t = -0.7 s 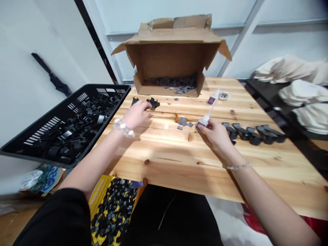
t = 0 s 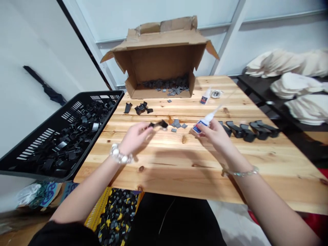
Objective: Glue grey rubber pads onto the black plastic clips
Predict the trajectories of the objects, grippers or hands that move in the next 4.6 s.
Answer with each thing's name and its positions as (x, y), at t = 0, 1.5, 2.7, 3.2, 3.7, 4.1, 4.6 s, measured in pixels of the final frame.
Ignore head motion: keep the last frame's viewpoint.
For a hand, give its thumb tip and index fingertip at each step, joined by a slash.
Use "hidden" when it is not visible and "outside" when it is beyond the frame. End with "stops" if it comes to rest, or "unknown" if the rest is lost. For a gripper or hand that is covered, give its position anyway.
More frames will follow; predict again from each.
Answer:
white glue bottle with blue label: (203, 124) (209, 123) (218, 119) (213, 123) (210, 123) stops
black plastic clip: (158, 125) (173, 162) (171, 143) (174, 150) stops
left hand: (153, 127)/(152, 130) (168, 167)/(180, 168) (167, 149)/(169, 143) (168, 154)/(173, 148) stops
right hand: (197, 124)/(198, 123) (210, 118)/(208, 124) (216, 116)/(219, 121) (210, 122)/(214, 123) (208, 124)/(211, 124) stops

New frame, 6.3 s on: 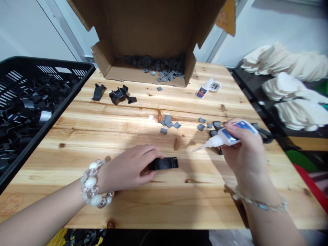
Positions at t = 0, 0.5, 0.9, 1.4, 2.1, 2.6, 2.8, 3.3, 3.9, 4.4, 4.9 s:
white glue bottle with blue label: (233, 134) (205, 128) (189, 112) (188, 109) stops
black plastic clip: (163, 163) (157, 151) (156, 152) (156, 154) (156, 154) (157, 151) (157, 149) (155, 151) (160, 152) (161, 157) (161, 158)
grey rubber pad: (177, 125) (177, 125) (177, 125) (175, 125) (176, 138) (160, 158) (157, 163) (157, 168) (183, 138) (171, 157) (170, 157)
left hand: (155, 171)/(163, 161) (151, 160)/(158, 149) (150, 159)/(155, 150) (151, 162)/(161, 150) (157, 161)/(157, 146) (154, 158)/(158, 159) (149, 159)/(156, 161) (144, 161)/(152, 176) (158, 162)/(161, 149) (156, 163)/(162, 151) (156, 162)/(163, 151)
right hand: (226, 127)/(229, 128) (205, 130)/(204, 123) (183, 113)/(189, 108) (177, 125)/(175, 122) (177, 138)/(176, 128) (165, 160)/(165, 151) (166, 165)/(168, 152) (163, 169)/(164, 155) (182, 137)/(184, 133) (170, 153)/(173, 154) (169, 154)/(172, 155)

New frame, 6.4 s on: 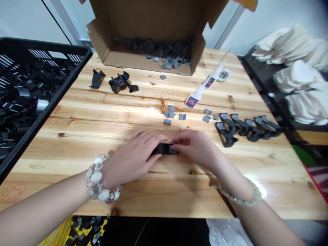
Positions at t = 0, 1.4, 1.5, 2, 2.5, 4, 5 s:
black plastic clip: (165, 149) (166, 145) (167, 142) (168, 142) (186, 129) (233, 100) hidden
grey rubber pad: (174, 148) (174, 143) (176, 139) (177, 136) (200, 119) (231, 96) hidden
left hand: (160, 154)/(168, 142) (160, 151)/(167, 139) (158, 150)/(167, 138) (158, 151)/(167, 142) (165, 157)/(168, 140) (154, 143)/(162, 134) (153, 139)/(160, 129)
right hand: (173, 145)/(170, 147) (174, 144)/(171, 137) (173, 144)/(168, 139) (174, 136)/(171, 150) (202, 118)/(201, 119) (234, 85)/(233, 85) (227, 94)/(228, 93)

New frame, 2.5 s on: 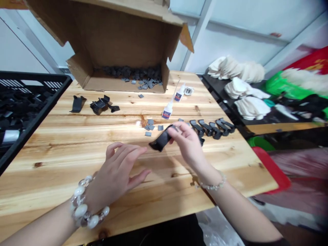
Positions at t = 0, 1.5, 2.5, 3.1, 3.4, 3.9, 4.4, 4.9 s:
black plastic clip: (163, 139) (199, 109) hidden (199, 111) stops
grey rubber pad: (172, 129) (197, 106) hidden (196, 106) stops
bunch of black clips with grey pads: (211, 129) (211, 129) (211, 129) (204, 128) (198, 127) (215, 143) (222, 143) (222, 145)
left hand: (146, 166)/(146, 150) (137, 155)/(143, 146) (136, 152)/(141, 142) (136, 152)/(140, 142) (136, 152)/(140, 142) (138, 155)/(143, 146) stops
right hand: (169, 129)/(170, 129) (196, 99)/(196, 98) (192, 107)/(192, 105) (203, 124)/(206, 118) (190, 134)/(194, 121) (215, 141)/(204, 130) (222, 134)/(219, 128) (214, 138)/(217, 137)

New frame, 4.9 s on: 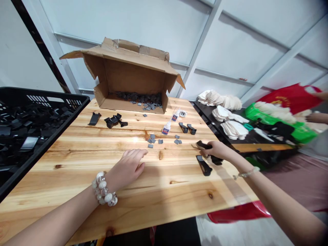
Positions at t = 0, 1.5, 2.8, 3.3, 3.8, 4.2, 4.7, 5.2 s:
white glue bottle with blue label: (167, 128) (167, 128) (167, 128) (167, 128) (167, 128) (167, 128) (183, 128) (193, 141)
bunch of black clips with grey pads: (209, 155) outside hidden hidden hidden hidden hidden hidden
black plastic clip: hidden hidden (114, 121) (132, 123) (156, 166) (154, 167) (153, 163) (153, 163)
grey rubber pad: (160, 141) (160, 141) (163, 144) (166, 145) (163, 154) (165, 158) stops
left hand: (143, 163)/(148, 155) (138, 156)/(144, 147) (118, 126)/(114, 115) (131, 126)/(132, 122) (154, 174)/(155, 165) (152, 170)/(155, 161) (151, 167)/(153, 157) (151, 167)/(153, 154)
right hand: (204, 152)/(207, 151) outside (163, 146)/(163, 145) (167, 143)/(167, 142) (164, 157)/(163, 155) (169, 136)/(171, 131) (182, 128)/(184, 129) (189, 138)/(190, 138)

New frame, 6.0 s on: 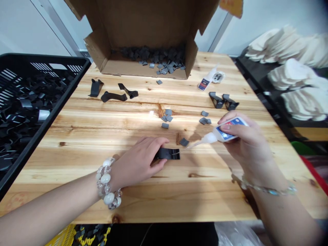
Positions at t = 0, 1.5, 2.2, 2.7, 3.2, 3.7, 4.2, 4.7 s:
white glue bottle with blue label: (229, 130) (240, 125) (196, 112) (190, 108) stops
black plastic clip: (168, 154) (167, 153) (165, 151) (165, 153) (165, 153) (161, 154) (158, 153) (158, 153)
grey rubber pad: (184, 142) (184, 142) (184, 142) (184, 142) (184, 142) (169, 143) (167, 150) (169, 151)
left hand: (165, 159)/(170, 144) (164, 158)/(168, 143) (162, 155)/(166, 141) (162, 156)/(166, 142) (162, 157)/(166, 143) (162, 151)/(164, 140) (163, 155)/(163, 147) (164, 157)/(163, 149)
right hand: (219, 125)/(224, 125) (234, 119)/(234, 119) (193, 117)/(203, 109) (189, 114)/(199, 109) (172, 121)/(174, 120) (173, 148)/(174, 137) (173, 157)/(170, 143) (173, 159)/(169, 143)

